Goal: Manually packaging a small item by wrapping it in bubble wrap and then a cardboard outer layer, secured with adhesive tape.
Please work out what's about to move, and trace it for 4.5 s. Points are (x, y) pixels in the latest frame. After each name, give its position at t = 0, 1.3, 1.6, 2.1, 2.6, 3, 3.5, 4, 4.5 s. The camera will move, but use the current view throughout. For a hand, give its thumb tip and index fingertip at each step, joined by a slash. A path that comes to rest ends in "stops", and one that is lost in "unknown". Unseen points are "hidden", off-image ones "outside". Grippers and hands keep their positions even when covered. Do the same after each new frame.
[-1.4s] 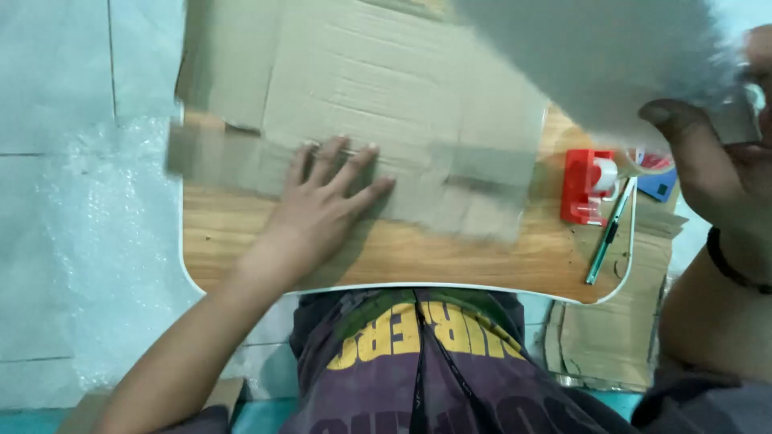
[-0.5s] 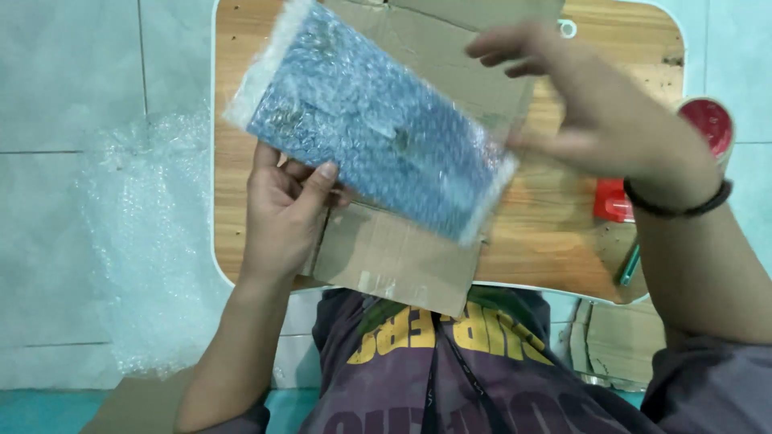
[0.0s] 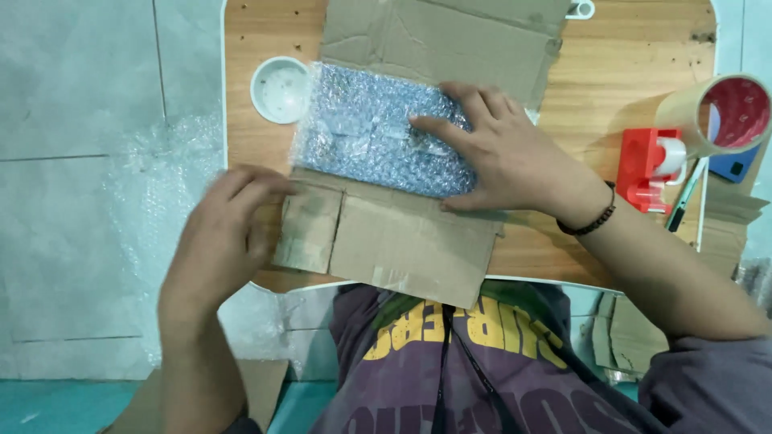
flattened brown cardboard sheet: (416, 121) (415, 100) (417, 95) (423, 110) (420, 111) (423, 111) (419, 110) (428, 115) (421, 110)
blue bubble-wrapped item: (404, 135) (411, 136) (413, 122) (420, 141) (422, 140) (420, 139) (418, 140) (430, 152) (424, 150)
left hand: (259, 233)/(289, 192) (313, 191)/(283, 139) (339, 201)/(330, 160) (393, 241)/(340, 188) (374, 237)/(359, 131) (381, 241)/(368, 129) (380, 250)/(362, 133) (359, 195)/(346, 141) (352, 202)/(330, 155)
right hand: (452, 203)/(416, 117) (488, 207)/(508, 191) (494, 192)/(496, 106) (487, 204)/(489, 114) (479, 202)/(482, 113) (484, 235)/(465, 125) (472, 208)/(479, 115) (505, 195)/(527, 147) (494, 196)/(522, 149)

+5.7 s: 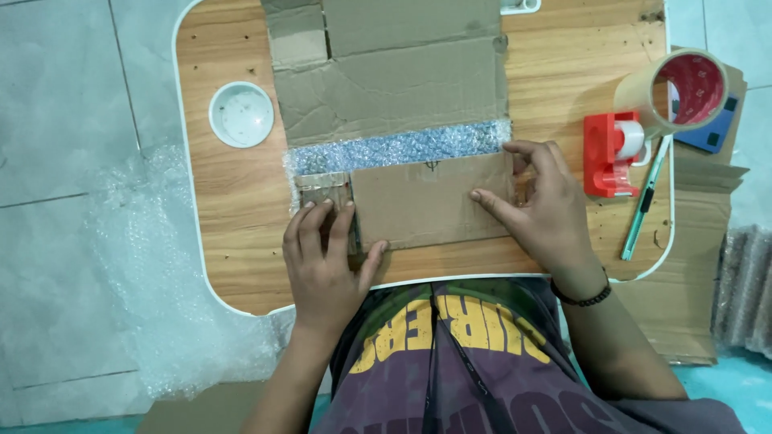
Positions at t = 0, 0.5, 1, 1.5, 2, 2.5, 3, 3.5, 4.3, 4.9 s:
red tape dispenser: (613, 154) (613, 154) (613, 154) (613, 154) (613, 154) (613, 154) (613, 154) (613, 154) (621, 149) (410, 176)
left hand: (384, 241)/(352, 207) (386, 238)/(379, 201) (404, 246)/(374, 201) (407, 248)/(384, 207) (403, 240)/(383, 202) (404, 239)/(385, 201) (402, 239)/(390, 201) (406, 240)/(394, 202) (409, 246)/(384, 202) (412, 242)/(394, 202)
right hand: (472, 190)/(505, 148) (471, 193)/(466, 181) (445, 220)/(446, 202) (451, 223)/(441, 196) (449, 217)/(434, 192) (448, 224)/(430, 193) (446, 224)/(431, 191) (445, 226)/(441, 195) (591, 189)/(653, 156) (439, 195)/(450, 154)

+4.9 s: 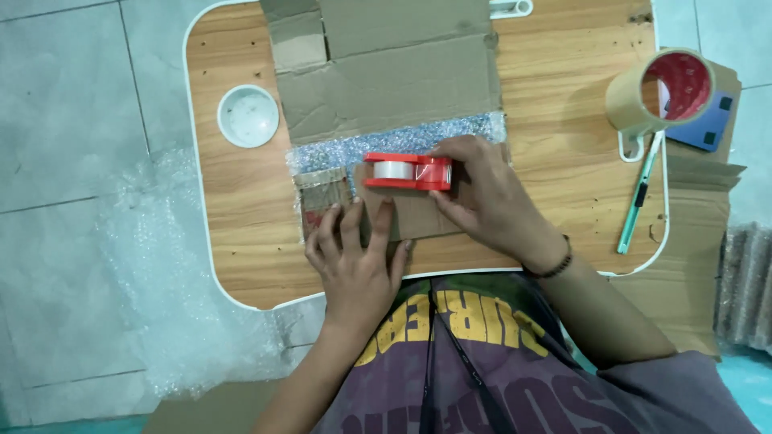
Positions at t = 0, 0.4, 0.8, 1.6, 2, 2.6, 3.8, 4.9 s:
left hand: (409, 238)/(391, 199) (396, 212)/(386, 147) (399, 201)/(395, 164) (392, 200)/(391, 164) stops
right hand: (434, 191)/(444, 152) (431, 196)/(435, 148) (427, 157)/(454, 177) (443, 168)/(469, 180) (451, 175)/(480, 184) (454, 178)/(473, 183) (484, 145)/(487, 142) (420, 173)/(405, 129)

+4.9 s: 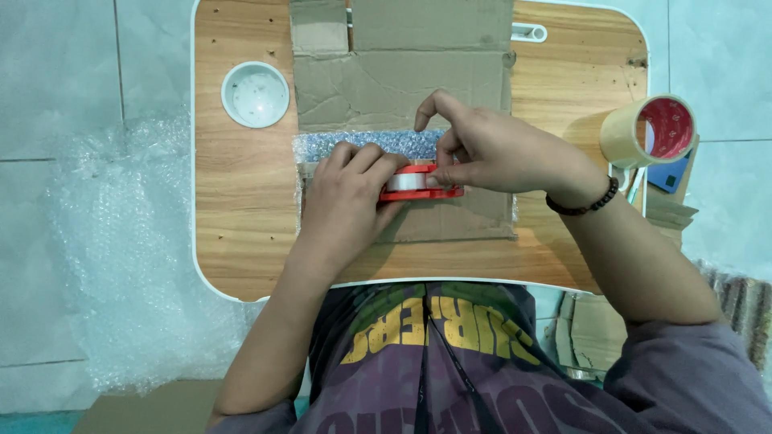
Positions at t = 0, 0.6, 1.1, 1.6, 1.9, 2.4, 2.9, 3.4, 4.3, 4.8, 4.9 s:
red tape dispenser: (417, 182) (419, 181) (419, 182) (419, 182) (419, 182) (419, 183) (419, 183) (420, 185) (617, 198) (589, 194) (589, 194)
left hand: (398, 202)/(403, 165) (400, 201)/(402, 163) (398, 203)/(405, 167) (398, 203)/(404, 168) (399, 204)/(405, 169) (400, 206)/(406, 169) (400, 207)/(407, 171) (402, 206)/(408, 169) (408, 263)/(413, 238) (454, 284)/(460, 272) (449, 271)/(458, 254)
right hand: (434, 174)/(423, 130) (444, 177)/(437, 119) (475, 183)/(462, 135) (476, 177)/(471, 129) (479, 142)/(481, 111) (468, 185)/(461, 128) (471, 185)/(459, 130) (469, 201)/(482, 114) (593, 232)/(716, 190) (540, 255)/(615, 201) (522, 252)/(579, 187)

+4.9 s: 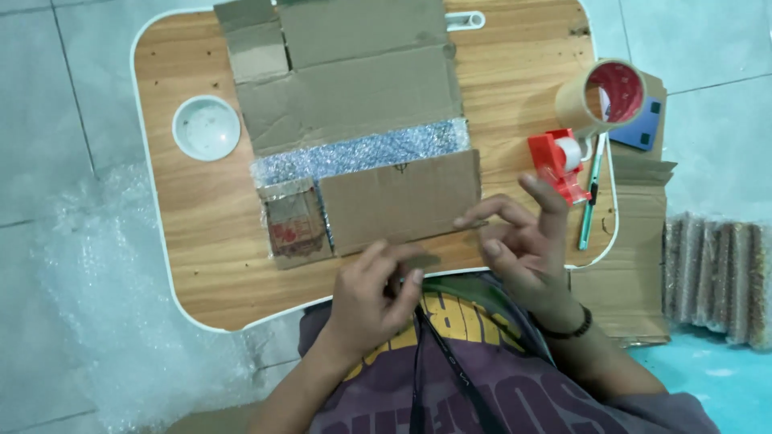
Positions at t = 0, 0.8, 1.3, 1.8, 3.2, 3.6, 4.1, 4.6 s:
piece of clear tape: hidden (420, 247) (422, 243) (324, 243) hidden hidden (254, 176) (281, 176)
left hand: (417, 272)/(424, 253) (433, 260)/(420, 232) (427, 251)/(419, 239) (319, 227)/(312, 228) (296, 204)/(254, 155) (295, 206)/(267, 165) (260, 177)/(260, 166) (282, 181)/(280, 174)
right hand: (490, 240)/(531, 169) (425, 256)/(467, 189) (419, 254)/(466, 194) (400, 248)/(429, 179) (356, 235)/(334, 197) (357, 231)/(308, 218) (356, 237)/(294, 227) (360, 239)/(295, 229)

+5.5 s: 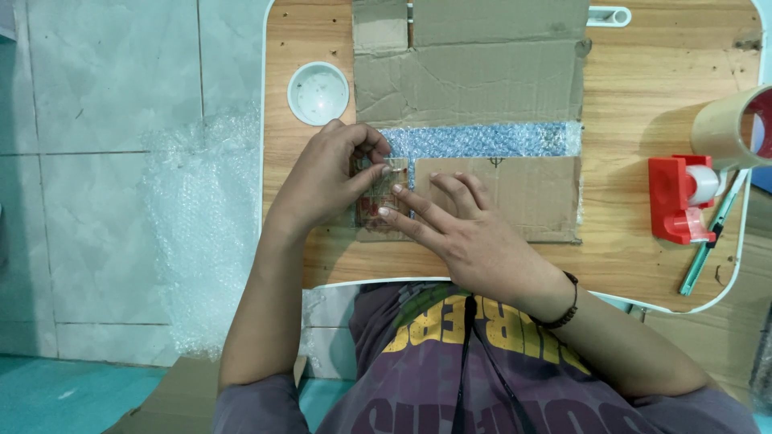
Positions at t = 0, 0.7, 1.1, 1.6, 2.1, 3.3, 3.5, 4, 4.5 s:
left hand: (381, 172)/(383, 159) (381, 172)/(386, 160) (386, 172)/(385, 158) (386, 175)/(387, 163) (385, 182)/(388, 162) (385, 161)/(384, 156) (379, 159)/(381, 154) (383, 161)/(361, 125) (366, 131)/(357, 127)
right hand: (445, 231)/(384, 211) (443, 231)/(384, 211) (443, 230)/(382, 208) (443, 231)/(382, 210) (440, 231)/(380, 210) (441, 234)/(378, 213) (443, 234)/(377, 215) (444, 235)/(376, 217) (431, 247)/(383, 222)

